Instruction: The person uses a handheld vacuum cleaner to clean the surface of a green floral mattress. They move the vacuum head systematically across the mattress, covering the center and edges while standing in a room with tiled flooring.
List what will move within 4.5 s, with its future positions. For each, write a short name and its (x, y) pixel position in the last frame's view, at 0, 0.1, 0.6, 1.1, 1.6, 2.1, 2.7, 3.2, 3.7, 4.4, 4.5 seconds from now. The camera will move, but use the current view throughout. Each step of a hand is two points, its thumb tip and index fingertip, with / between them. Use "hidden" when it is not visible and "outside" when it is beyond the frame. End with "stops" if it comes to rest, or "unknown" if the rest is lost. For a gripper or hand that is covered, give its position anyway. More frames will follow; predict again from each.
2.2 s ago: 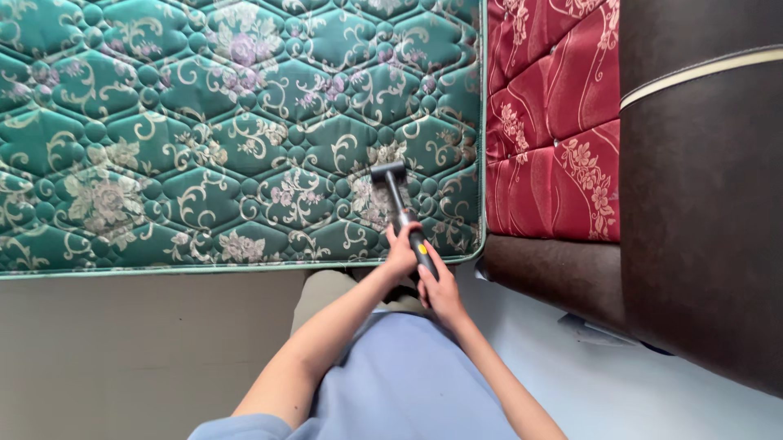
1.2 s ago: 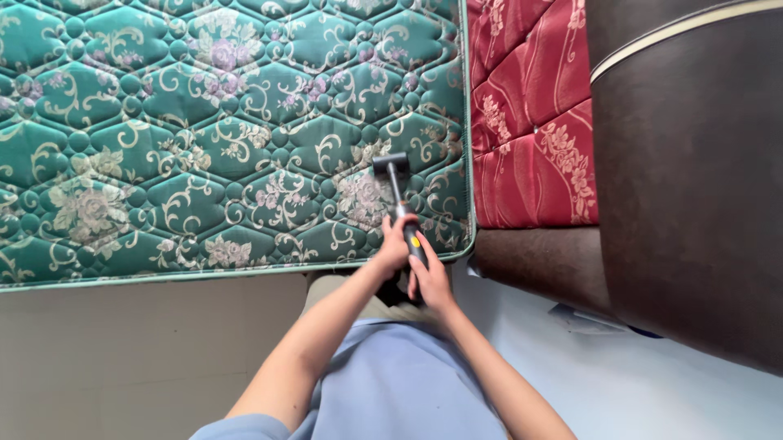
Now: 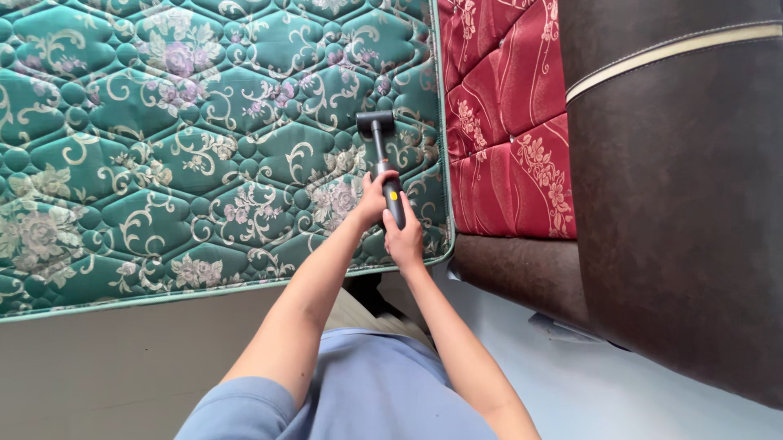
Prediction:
black handheld vacuum cleaner: (385, 174) (387, 178) (411, 248) (401, 188) (425, 243) (429, 210) (438, 198) (440, 244) (437, 237) (426, 317) (421, 318)
left hand: (399, 200)/(395, 177) (401, 205)/(397, 182) (431, 277)/(424, 250) (417, 214)/(412, 192) (440, 272)/(434, 248) (443, 239)/(440, 215) (453, 223)/(451, 202) (453, 271)/(451, 248) (450, 264)/(449, 240) (436, 353)/(437, 323) (431, 352)/(435, 324)
right hand: (386, 213)/(400, 193) (389, 220)/(402, 199) (423, 300)/(432, 276) (408, 231)/(418, 211) (435, 294)/(443, 273) (442, 257)/(450, 238) (457, 243)/(462, 225) (450, 295)/(459, 274) (447, 286)/(455, 266) (432, 383)/(444, 356) (428, 383)/(439, 357)

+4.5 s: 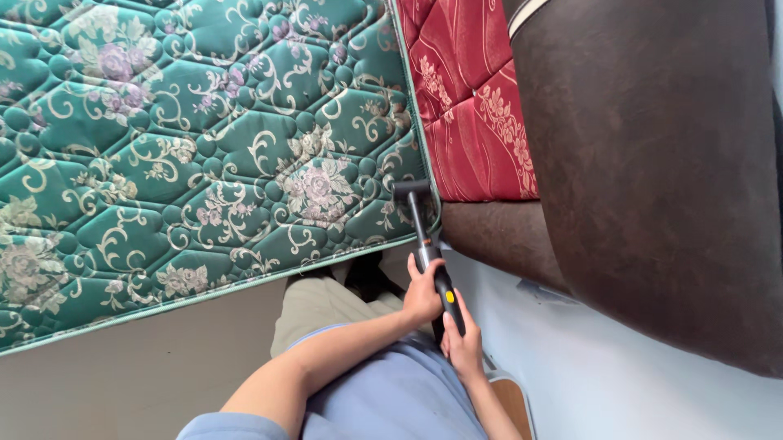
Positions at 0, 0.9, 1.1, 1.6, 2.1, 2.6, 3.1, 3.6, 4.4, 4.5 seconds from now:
black handheld vacuum cleaner: (429, 258) (439, 263) (433, 261) (418, 183) (426, 254) (416, 197) (422, 243) (405, 200) (391, 193) (387, 187)
left hand: (445, 289)/(444, 262) (453, 296)/(453, 266) (445, 294)/(445, 265) (439, 211)/(428, 188) (441, 287)/(438, 256) (429, 225)/(427, 198) (441, 271)/(437, 243) (425, 225)/(420, 198) (409, 215)/(407, 193) (405, 213)/(405, 195)
right hand: (446, 315)/(454, 291) (456, 318)/(463, 296) (446, 317)/(454, 295) (426, 231)/(437, 211) (436, 307)/(445, 283) (422, 242)/(431, 222) (436, 290)/(442, 267) (417, 243)/(426, 223) (405, 233)/(413, 214) (401, 231)/(409, 211)

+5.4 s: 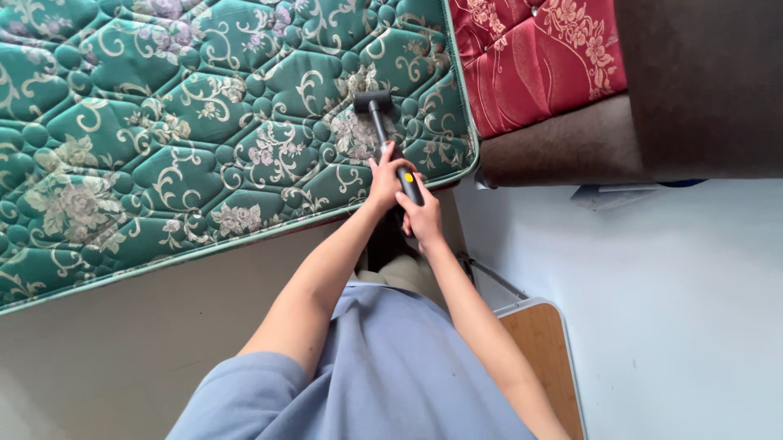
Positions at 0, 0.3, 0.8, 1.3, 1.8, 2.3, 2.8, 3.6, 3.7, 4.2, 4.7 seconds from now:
black handheld vacuum cleaner: (390, 155) (397, 184) (406, 208) (400, 200) (398, 219) (386, 197) (367, 218) (361, 241) (358, 220) (352, 215) (346, 224)
left hand: (416, 178)/(413, 173) (414, 203)/(415, 196) (423, 225)/(423, 218) (415, 212)/(414, 206) (414, 230)/(413, 223) (399, 207)/(402, 199) (391, 234)/(389, 227) (386, 263)/(387, 252) (383, 240)/(383, 230) (376, 239)/(379, 229) (376, 245)/(375, 233)
right hand: (398, 197)/(411, 173) (396, 243)/(415, 202) (413, 264)/(417, 229) (409, 256)/(411, 222) (409, 272)/(407, 239) (395, 253)/(395, 217) (373, 269)/(374, 242) (367, 299)/(371, 268) (363, 274)/(366, 245) (362, 273)/(365, 242) (354, 280)/(358, 250)

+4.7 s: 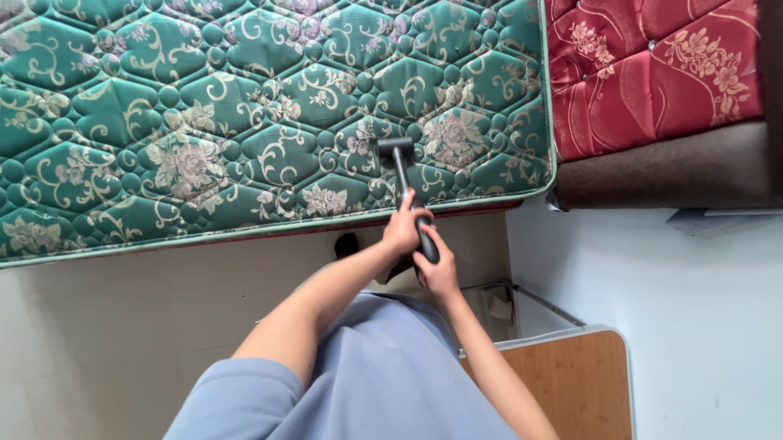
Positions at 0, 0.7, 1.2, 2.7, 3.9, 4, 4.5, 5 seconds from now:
black handheld vacuum cleaner: (409, 203) (415, 243) (400, 165) (398, 244) (367, 198) (368, 202) (365, 209) (343, 167)
left hand: (431, 229)/(431, 219) (436, 275)/(435, 263) (418, 191)/(416, 179) (419, 272)/(422, 256) (388, 214)/(388, 198) (388, 217)/(389, 202) (380, 225)/(385, 210) (359, 192)/(365, 176)
right hand: (414, 254)/(420, 227) (419, 305)/(425, 275) (397, 212)/(404, 185) (401, 294)/(412, 276) (366, 253)/(376, 219) (366, 256)/(378, 221) (364, 255)/(378, 224) (333, 209)/(351, 184)

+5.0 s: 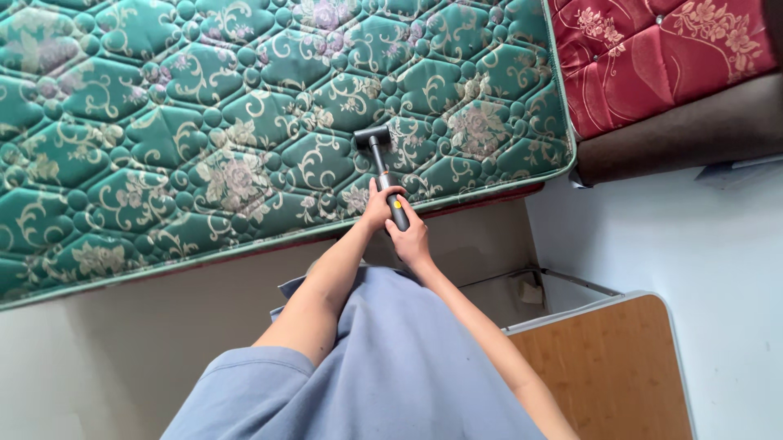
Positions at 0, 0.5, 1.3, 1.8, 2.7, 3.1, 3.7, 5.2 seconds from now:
black handheld vacuum cleaner: (387, 183) (390, 171) (407, 229) (392, 205) (393, 214) (404, 238) (393, 223) (389, 251)
left hand: (400, 205)/(404, 190) (407, 192)/(409, 177) (418, 244)/(415, 225) (398, 219)/(400, 203) (407, 230)/(404, 212) (418, 253)/(414, 234) (407, 237)/(404, 218) (405, 261)/(399, 243)
right hand: (386, 222)/(399, 197) (395, 202)/(403, 185) (416, 262)/(423, 240) (394, 229)/(395, 213) (403, 242)/(403, 226) (418, 274)/(418, 255) (405, 254)/(403, 237) (402, 289)/(401, 266)

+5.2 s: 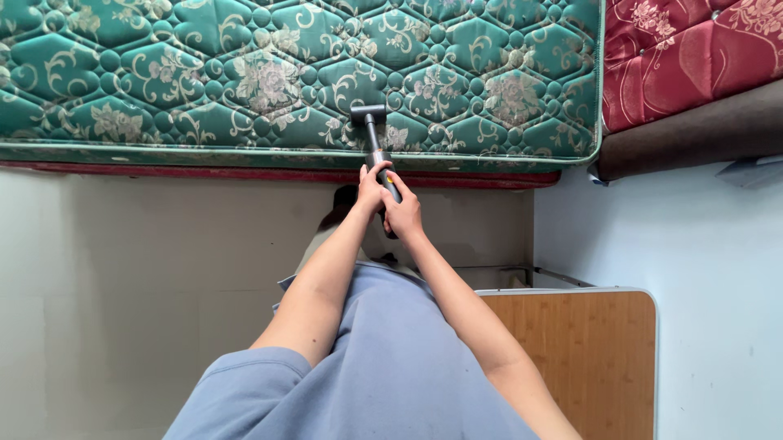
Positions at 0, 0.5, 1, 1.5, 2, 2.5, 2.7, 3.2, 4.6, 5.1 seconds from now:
black handheld vacuum cleaner: (378, 161) (370, 145) (361, 113) (368, 126) (370, 169) (367, 157) (362, 139) (353, 114) (359, 168) (351, 139)
left hand: (392, 184)/(390, 165) (380, 170)/(382, 150) (372, 149)/(374, 127) (381, 156)/(381, 135) (387, 195)/(384, 173) (383, 182)/(381, 163) (377, 169)/(376, 148) (368, 148)/(366, 126) (375, 194)/(372, 173) (368, 168)/(364, 149)
right hand: (382, 190)/(386, 172) (374, 166)/(378, 151) (359, 136)/(365, 122) (367, 148)/(373, 134) (376, 201)/(379, 182) (374, 185)/(378, 169) (367, 167)/(371, 151) (354, 140)/(360, 123) (363, 198)/(369, 180) (352, 169)/(359, 152)

